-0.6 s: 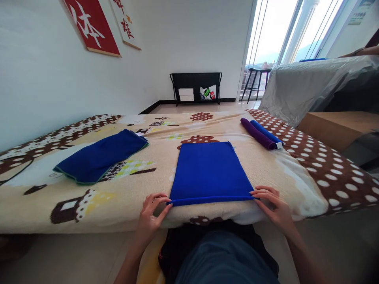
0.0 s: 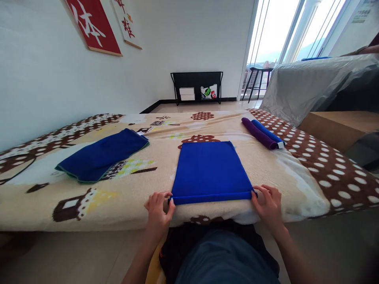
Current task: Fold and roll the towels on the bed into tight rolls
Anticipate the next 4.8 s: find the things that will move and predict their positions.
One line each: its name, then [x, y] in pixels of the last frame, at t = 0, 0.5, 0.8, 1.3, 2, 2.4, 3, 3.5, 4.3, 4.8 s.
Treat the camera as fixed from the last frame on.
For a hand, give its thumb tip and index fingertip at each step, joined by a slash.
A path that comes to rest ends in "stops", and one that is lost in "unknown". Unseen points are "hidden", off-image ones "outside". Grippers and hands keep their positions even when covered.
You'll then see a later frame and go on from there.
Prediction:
left hand: [170, 200]/[172, 197] [168, 205]/[172, 199] [165, 203]/[169, 201] [170, 201]/[174, 198] [207, 195]/[208, 192] [197, 191]/[196, 192] [184, 193]/[185, 189] [183, 203]/[189, 191] [178, 198]/[184, 186] [173, 200]/[178, 191]
right hand: [253, 193]/[253, 189] [257, 200]/[253, 192] [259, 197]/[254, 194] [254, 192]/[250, 190] [217, 194]/[215, 193] [223, 191]/[229, 192] [238, 189]/[234, 186] [239, 194]/[231, 184] [241, 194]/[237, 180] [250, 193]/[245, 185]

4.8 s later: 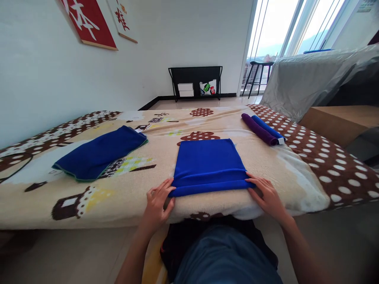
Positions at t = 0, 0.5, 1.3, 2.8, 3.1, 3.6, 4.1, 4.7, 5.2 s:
left hand: [173, 197]/[177, 188] [170, 195]/[174, 192] [201, 197]/[207, 192] [173, 197]/[179, 185] [173, 193]/[175, 191] [172, 192]/[175, 189] [170, 194]/[173, 191] [201, 198]/[209, 188] [188, 188]/[193, 182]
right hand: [250, 189]/[245, 181] [252, 187]/[248, 182] [226, 195]/[216, 187] [251, 191]/[246, 181] [252, 187]/[247, 181] [252, 187]/[248, 180] [252, 186]/[249, 183] [222, 191]/[216, 183] [231, 183]/[231, 176]

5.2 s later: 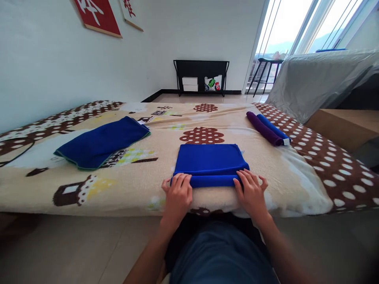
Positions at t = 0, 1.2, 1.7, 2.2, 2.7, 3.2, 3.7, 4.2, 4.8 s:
plain blue towel: [211, 165] [211, 164] [211, 163] [212, 160] [211, 163] [210, 165] [211, 165] [212, 164] [211, 174]
left hand: [190, 183]/[196, 177] [187, 177]/[187, 171] [197, 172]/[196, 167] [210, 173]/[212, 167] [199, 171]/[199, 167] [183, 168]/[185, 162] [173, 188]/[179, 180] [174, 185]/[179, 176] [168, 192]/[176, 185]
right hand: [234, 180]/[234, 173] [241, 173]/[241, 167] [232, 167]/[232, 163] [215, 173]/[211, 167] [230, 166]/[227, 161] [238, 164]/[235, 160] [252, 184]/[247, 177] [253, 182]/[247, 174] [258, 188]/[252, 184]

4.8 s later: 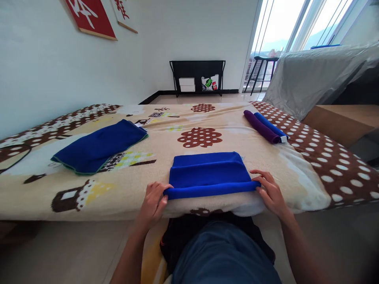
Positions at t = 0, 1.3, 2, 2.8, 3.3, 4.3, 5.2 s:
left hand: [166, 194]/[174, 187] [192, 192]/[196, 179] [184, 181]/[186, 174] [170, 188]/[176, 179] [190, 185]/[200, 175] [195, 180]/[195, 172] [179, 179]/[182, 169]
right hand: [256, 186]/[250, 183] [235, 184]/[229, 175] [236, 174]/[233, 166] [250, 183]/[245, 175] [233, 181]/[226, 173] [227, 175]/[227, 167] [243, 171]/[240, 163]

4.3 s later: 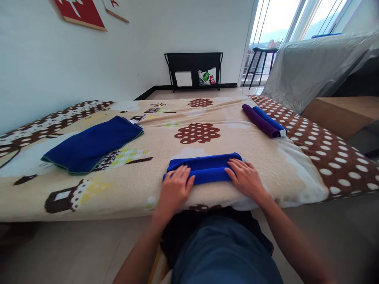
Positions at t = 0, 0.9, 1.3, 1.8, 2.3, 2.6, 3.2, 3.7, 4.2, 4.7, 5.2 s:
plain blue towel: [206, 169] [208, 168] [206, 168] [205, 168] [205, 169] [205, 164] [205, 159] [204, 158] [227, 127] [220, 133] [223, 132]
left hand: [193, 178]/[192, 169] [176, 177]/[179, 167] [170, 183]/[178, 175] [187, 179]/[199, 168] [176, 187]/[183, 172] [176, 170]/[182, 162] [184, 169]/[187, 156] [177, 166]/[179, 156] [208, 182]/[206, 167] [219, 189]/[213, 180] [220, 185]/[216, 171]
right hand: [226, 171]/[225, 164] [242, 167]/[239, 159] [247, 175]/[242, 167] [232, 175]/[220, 164] [245, 178]/[235, 164] [236, 162]/[227, 155] [229, 163]/[223, 151] [233, 160]/[227, 151] [227, 96]/[231, 88] [217, 101]/[232, 85] [222, 110]/[219, 82]

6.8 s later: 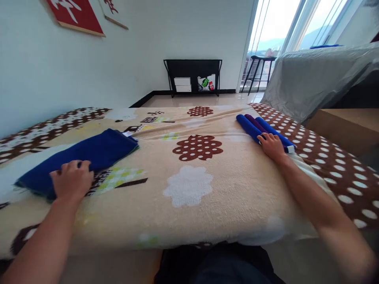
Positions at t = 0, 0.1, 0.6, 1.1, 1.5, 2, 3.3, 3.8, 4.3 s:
plain blue towel: [259, 133] [259, 135] [277, 165] stops
stack of blue and gray towels: [83, 159] [87, 159] [83, 163] [93, 171] [101, 178] [123, 168] [96, 236] [92, 174] [53, 188]
blue towel with green trim: hidden hidden hidden hidden hidden [83, 172] [212, 174] [260, 163] [254, 165]
left hand: [100, 167]/[98, 165] [97, 167]/[94, 166] [74, 146]/[68, 142] unknown
right hand: [263, 142]/[257, 139] [264, 144]/[258, 138] [257, 144]/[251, 135] [227, 164]/[220, 162] [225, 169]/[220, 167] [228, 170]/[222, 168] [255, 162]/[250, 136] [292, 115]/[283, 113] [278, 118]/[280, 118]

